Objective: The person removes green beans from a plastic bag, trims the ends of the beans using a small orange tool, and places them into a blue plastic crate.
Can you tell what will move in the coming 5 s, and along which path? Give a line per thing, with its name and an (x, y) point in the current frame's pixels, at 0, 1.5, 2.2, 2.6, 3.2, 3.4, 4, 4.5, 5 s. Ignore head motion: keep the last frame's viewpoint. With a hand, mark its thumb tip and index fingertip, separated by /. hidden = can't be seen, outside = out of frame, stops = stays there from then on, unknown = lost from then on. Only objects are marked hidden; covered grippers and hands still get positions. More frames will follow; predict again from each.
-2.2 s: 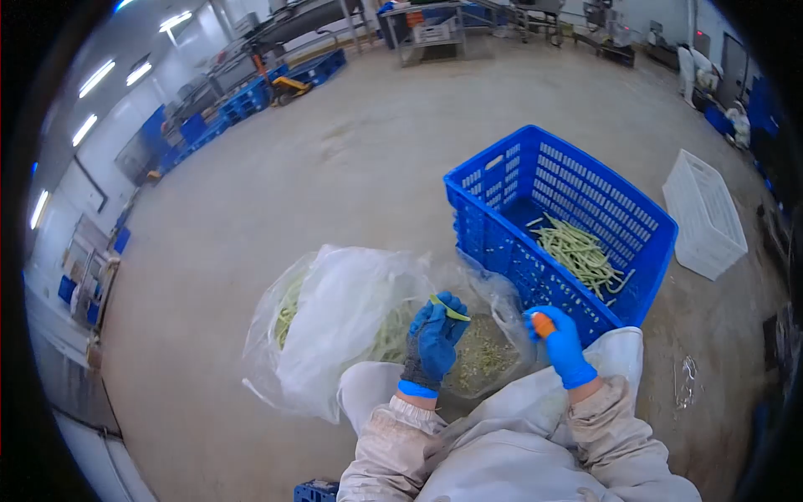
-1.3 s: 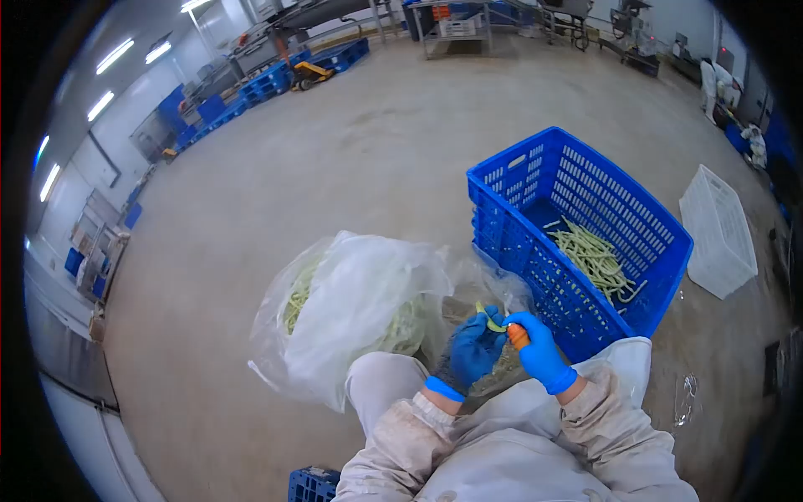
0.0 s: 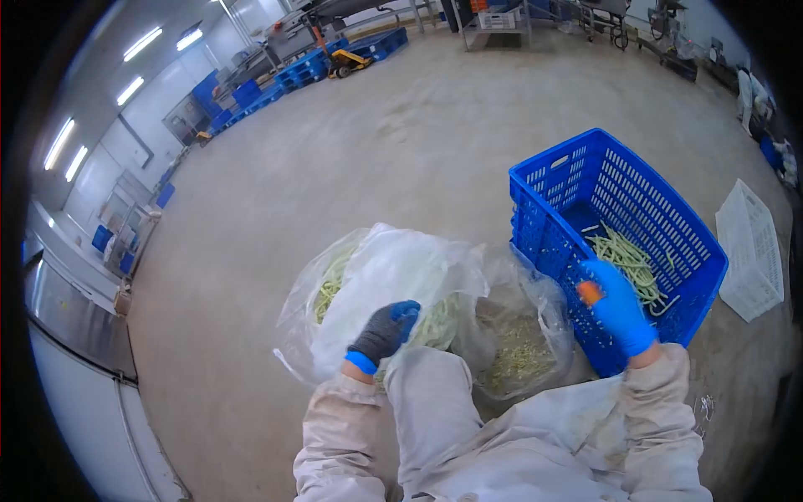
small orange trimming tool: (588, 292) hidden (420, 355) (421, 354) (421, 347) (421, 344) (398, 266) (417, 261) (575, 321)
bunch of green beans: hidden hidden hidden hidden (379, 341) (385, 348) (363, 313) (360, 313) (483, 355)
left hand: (415, 315)/(419, 310) (347, 358)/(350, 341) (382, 320)/(384, 308) (383, 326)/(380, 314) (382, 326)/(382, 318) (390, 327)/(388, 320) (367, 301)/(368, 293) (362, 309)/(384, 303) (479, 372)/(497, 349)
right hand: (586, 290)/(588, 267) (393, 317)/(393, 319) (420, 351)/(418, 348) (421, 351)/(419, 349) (419, 347)/(417, 344) (418, 344)/(417, 341) (389, 263)/(382, 249) (411, 258)/(402, 254) (567, 319)/(552, 307)

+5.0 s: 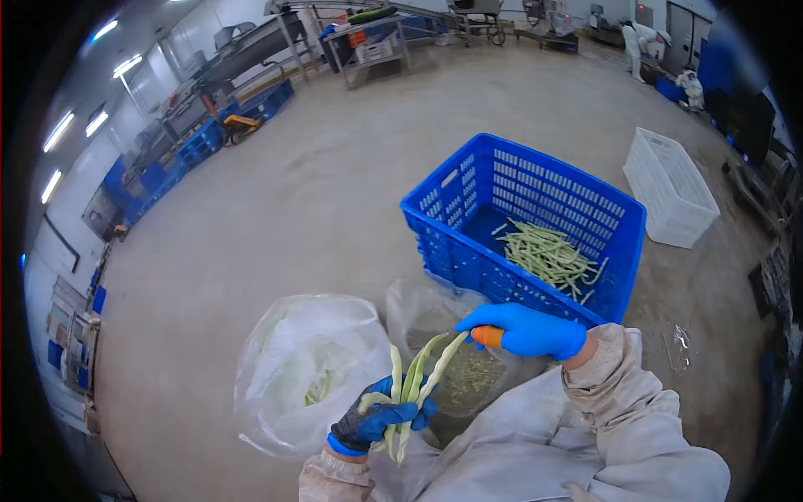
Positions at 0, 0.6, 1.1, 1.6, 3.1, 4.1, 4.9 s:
small orange trimming tool: (487, 335) (521, 362) (510, 382) (502, 419) (507, 419) (484, 381) (469, 431)
bunch of green beans: (409, 394) (447, 388) (467, 412) (461, 399) (445, 392) (364, 381) (413, 389)
left hand: (411, 410)/(423, 383) (449, 407)/(450, 384) (474, 430)/(483, 416) (471, 405)/(476, 391) (448, 390)/(450, 363) (348, 377)/(337, 360) (400, 373)/(407, 358)
right hand: (477, 336)/(460, 329) (520, 365)/(508, 360) (500, 383)/(490, 390) (501, 420)/(500, 420) (498, 425)/(496, 432) (479, 383)/(472, 369) (461, 422)/(452, 422)

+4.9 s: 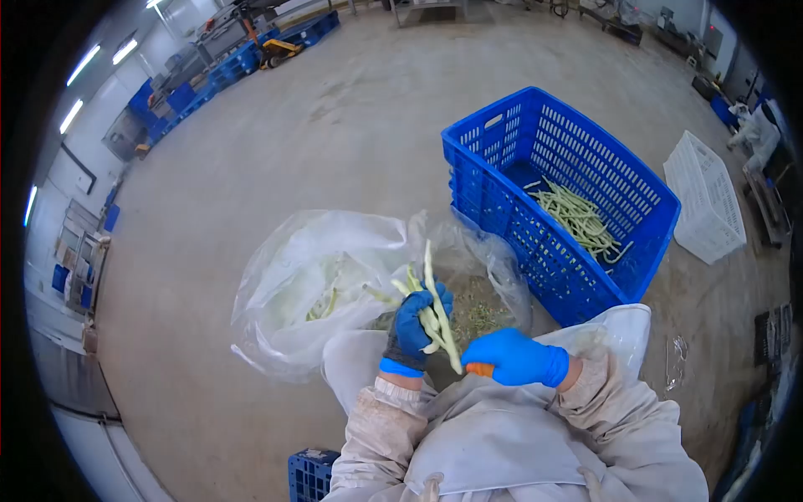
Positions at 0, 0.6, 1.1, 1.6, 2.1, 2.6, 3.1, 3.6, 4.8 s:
small orange trimming tool: (479, 369) (500, 306) (504, 312) (504, 308) (568, 273) (510, 316) (537, 278) (547, 267) (520, 293)
bunch of green beans: (429, 314) (457, 318) (470, 309) (458, 317) (375, 314) (425, 313) (467, 337) (476, 329) (475, 336)
left hand: (418, 295)/(428, 281) (461, 309)/(470, 294) (493, 326)/(490, 297) (482, 322)/(479, 303) (370, 300)/(365, 288) (423, 302)/(425, 286) (479, 337)/(494, 319) (489, 325)/(505, 322) (487, 351)/(492, 347)
right hand: (473, 358)/(464, 356) (490, 301)/(488, 297) (492, 308)/(485, 308) (502, 297)/(491, 296) (569, 275)/(569, 258) (510, 306)/(501, 285) (530, 278)/(517, 255) (541, 256)/(536, 254) (516, 286)/(502, 267)

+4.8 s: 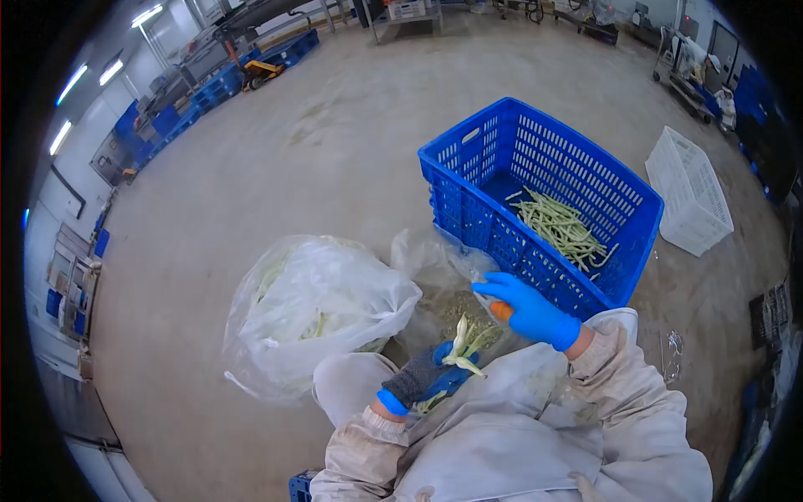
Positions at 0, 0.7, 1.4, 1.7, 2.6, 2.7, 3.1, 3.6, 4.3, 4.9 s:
small orange trimming tool: (501, 310) (505, 305) (488, 324) (481, 332) (598, 300) (600, 301) (516, 333) (477, 328) (477, 357) (499, 303)
bunch of green beans: (458, 355) (453, 355) (442, 338) (458, 345) (400, 320) (391, 317) (362, 316) (426, 324) (426, 325) (448, 338)
left hand: (471, 370)/(476, 364) (458, 369)/(460, 364) (451, 343)/(445, 346) (472, 344)/(473, 344) (378, 305)/(384, 295) (367, 304)/(372, 293) (347, 301)/(352, 289) (427, 313)/(427, 299) (428, 300)/(437, 298) (459, 321)/(465, 329)
right hand: (496, 303)/(480, 286) (497, 305)/(486, 292) (489, 336)/(474, 320) (475, 327)/(467, 322) (590, 292)/(585, 276) (597, 292)/(593, 275) (513, 325)/(507, 298) (466, 326)/(461, 325) (467, 358)/(460, 351) (501, 302)/(495, 290)

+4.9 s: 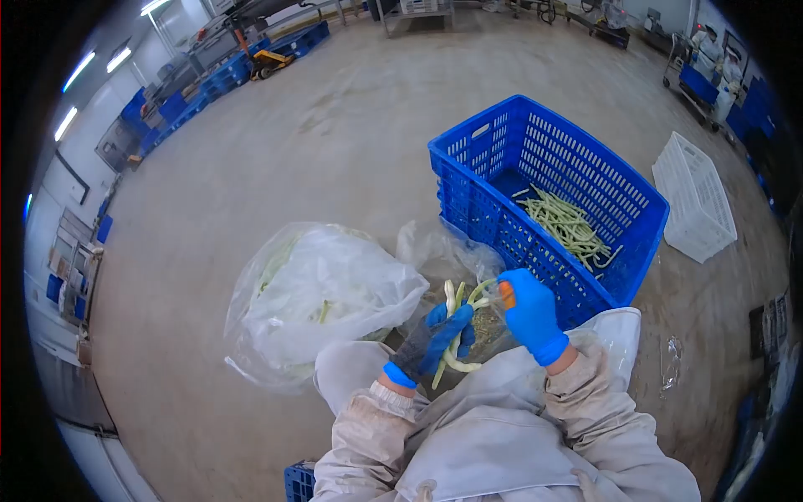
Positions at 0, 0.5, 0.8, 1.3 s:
small orange trimming tool: (507, 295) (515, 304) (502, 285) (499, 323)
bunch of green beans: (454, 329) (434, 321) (440, 327) (439, 311)
left hand: (466, 312)/(472, 320) (430, 296)/(453, 297) (433, 300)/(454, 298) (425, 285)/(438, 276)
right hand: (509, 294)/(503, 282) (508, 302)/(499, 281) (498, 281)/(492, 269) (495, 318)/(490, 301)

